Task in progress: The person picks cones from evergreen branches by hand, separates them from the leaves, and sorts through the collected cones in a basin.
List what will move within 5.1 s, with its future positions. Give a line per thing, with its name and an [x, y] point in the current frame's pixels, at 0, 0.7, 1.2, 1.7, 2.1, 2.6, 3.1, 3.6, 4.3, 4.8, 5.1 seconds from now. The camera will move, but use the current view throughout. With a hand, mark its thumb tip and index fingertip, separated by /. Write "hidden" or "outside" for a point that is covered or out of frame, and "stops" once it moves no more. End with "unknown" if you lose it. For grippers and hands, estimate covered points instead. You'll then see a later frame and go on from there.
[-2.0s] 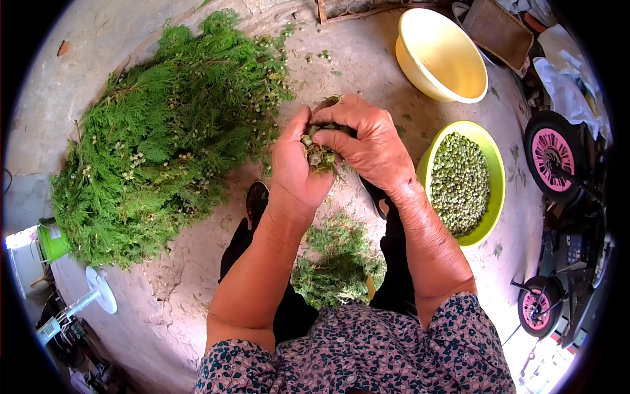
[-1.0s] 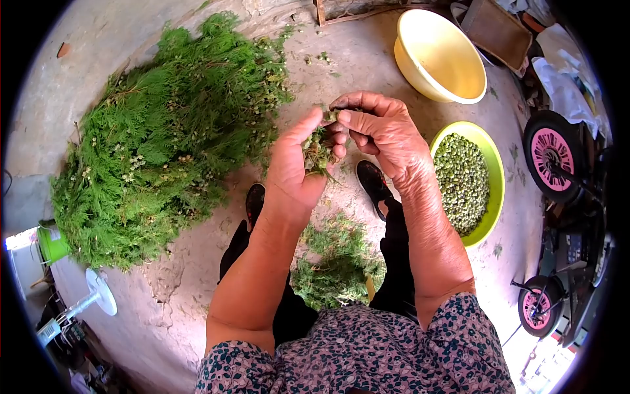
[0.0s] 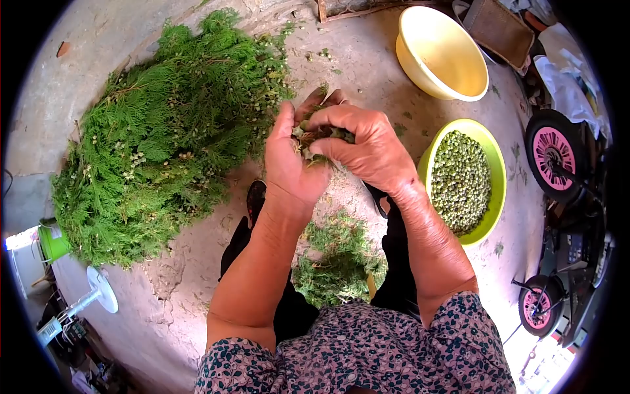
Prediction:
handful of cones mixed with leaf bits: [308, 141] [317, 132] [316, 136] [320, 128] [318, 145] [317, 130] [320, 134] [330, 137] [331, 142] [317, 127] [321, 130]
left hand: [287, 104]/[327, 91] [308, 110]/[328, 91] [326, 121]/[328, 99] [288, 102]/[330, 91] [290, 106]/[329, 93] [287, 103]/[325, 88] [291, 104]/[327, 92] [332, 117]/[338, 106] [318, 104]/[337, 112] [278, 101]/[322, 93] [281, 102]/[327, 94]
right hand: [317, 142]/[313, 123] [344, 115]/[338, 106] [333, 126]/[324, 114] [345, 104]/[342, 93] [320, 128]/[315, 118] [334, 120]/[330, 109] [339, 130]/[327, 114] [351, 105]/[349, 101] [339, 117]/[335, 108] [347, 112]/[343, 108] [338, 117]/[338, 105]

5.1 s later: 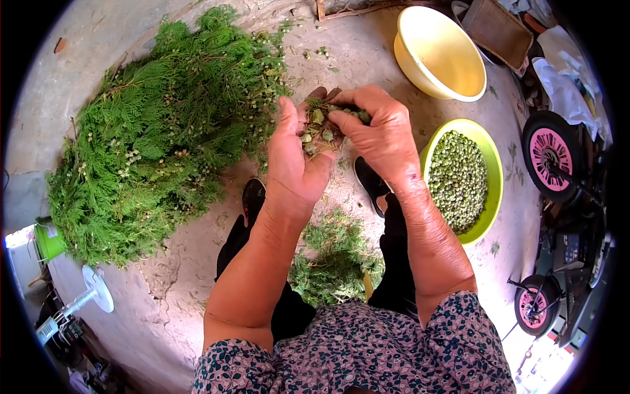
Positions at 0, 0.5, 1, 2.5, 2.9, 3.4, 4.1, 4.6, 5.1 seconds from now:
handful of cones mixed with leaf bits: [319, 128] [316, 132] [314, 126] [359, 143] [352, 145] [346, 156] [343, 140] [340, 152] hidden
left hand: [279, 99]/[326, 92] [277, 100]/[322, 92] [275, 102]/[314, 92] [328, 115]/[370, 116] [321, 113]/[371, 114] [311, 112]/[366, 116] [305, 111]/[357, 114] [334, 124]/[355, 131] [390, 280]/[393, 261]
right hand: [337, 115]/[337, 103] [328, 123]/[325, 105] [369, 103]/[364, 99] [374, 165]/[375, 151] [372, 163]/[365, 153] [355, 165]/[348, 150] [350, 164]/[345, 147] [385, 140]/[375, 126] [486, 156]/[487, 152]

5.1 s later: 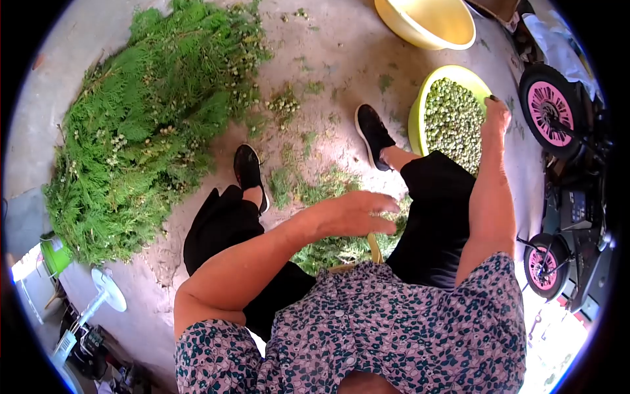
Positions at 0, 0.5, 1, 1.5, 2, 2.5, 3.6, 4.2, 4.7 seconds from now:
left hand: [392, 228]/[395, 209] [355, 258]/[367, 232] [319, 206]/[323, 183] [271, 187]/[279, 159] [207, 142]/[220, 141] [236, 149]/[245, 150] stops
right hand: [485, 100]/[485, 96] [354, 129]/[351, 124] [347, 157]/[350, 152] [262, 98]/[258, 94] [239, 129]/[239, 124] [269, 129]/[258, 118] [275, 109]/[265, 103] [276, 109]/[267, 99] [268, 105]/[265, 101]

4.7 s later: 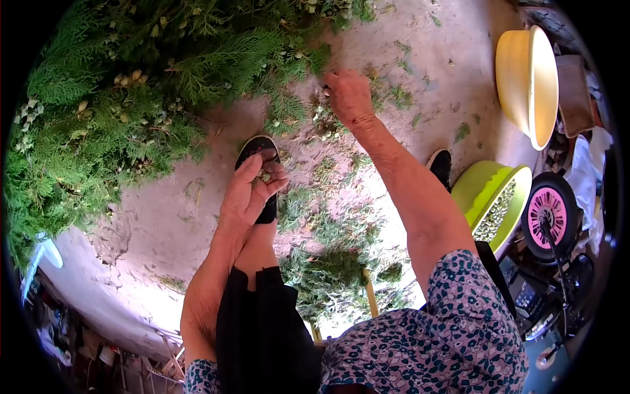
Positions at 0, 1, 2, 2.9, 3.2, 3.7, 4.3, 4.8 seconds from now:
handful of green cones: [265, 176] [256, 169] [260, 165] [260, 160] [249, 162] [249, 160] [257, 170] hidden
left hand: [256, 156]/[271, 154] [236, 151]/[265, 150] [252, 157]/[261, 154] [254, 155]/[262, 151] [235, 150]/[254, 147] [236, 151]/[254, 148] [248, 160]/[255, 159] [278, 169]/[283, 170]
right hand: [329, 90]/[327, 81] [274, 172]/[271, 152] [268, 175]/[274, 162] [279, 179]/[280, 170] [280, 177]/[277, 167] [260, 170]/[257, 159] [324, 186]/[318, 179] [307, 192]/[309, 186]

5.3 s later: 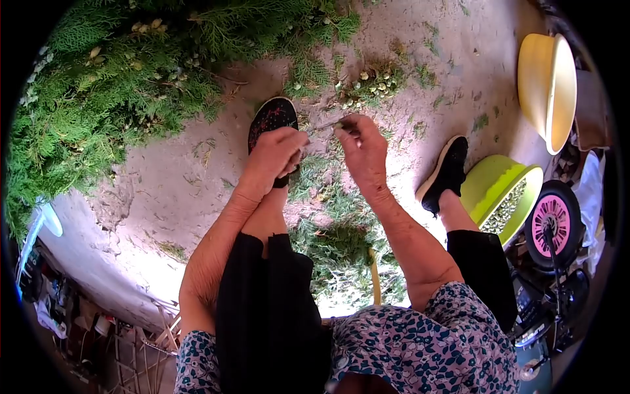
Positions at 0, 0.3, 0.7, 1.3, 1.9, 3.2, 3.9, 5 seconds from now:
handful of green cones: hidden hidden hidden [284, 155] [279, 141] [289, 141] [295, 139] [287, 144]
left hand: [308, 143]/[308, 149] [305, 141]/[306, 142] [310, 143]/[309, 140] [288, 123]/[298, 139] [271, 117]/[284, 123] [284, 120]/[296, 125] [291, 119]/[300, 122] [283, 119]/[295, 127]
right hand: [336, 133]/[343, 123] [316, 144]/[322, 133] [321, 143]/[327, 134] [306, 130]/[305, 117] [320, 115]/[321, 99] [347, 109]/[356, 95] [311, 150]/[319, 133] [367, 108]/[370, 99]

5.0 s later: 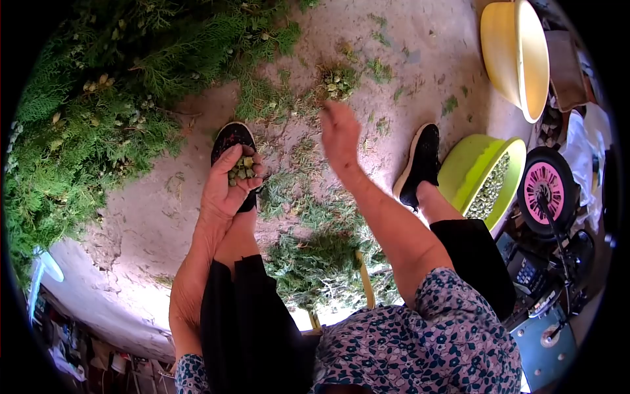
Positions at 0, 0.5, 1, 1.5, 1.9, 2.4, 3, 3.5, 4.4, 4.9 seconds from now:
left hand: [235, 146]/[248, 151] [234, 146]/[245, 152] [244, 147]/[252, 152] [260, 155]/[264, 159] [240, 147]/[250, 150] [228, 142]/[244, 144] [229, 146]/[242, 150] [229, 144]/[245, 147] [226, 143]/[242, 145] [226, 145]/[240, 148]
right hand: [318, 117]/[320, 107] [319, 108]/[318, 102] [302, 120]/[302, 107] [300, 155]/[296, 143] [283, 116]/[285, 106] [266, 149]/[272, 121] [323, 103]/[324, 94] [326, 96]/[328, 84] [319, 101]/[320, 91] [304, 113]/[305, 103]

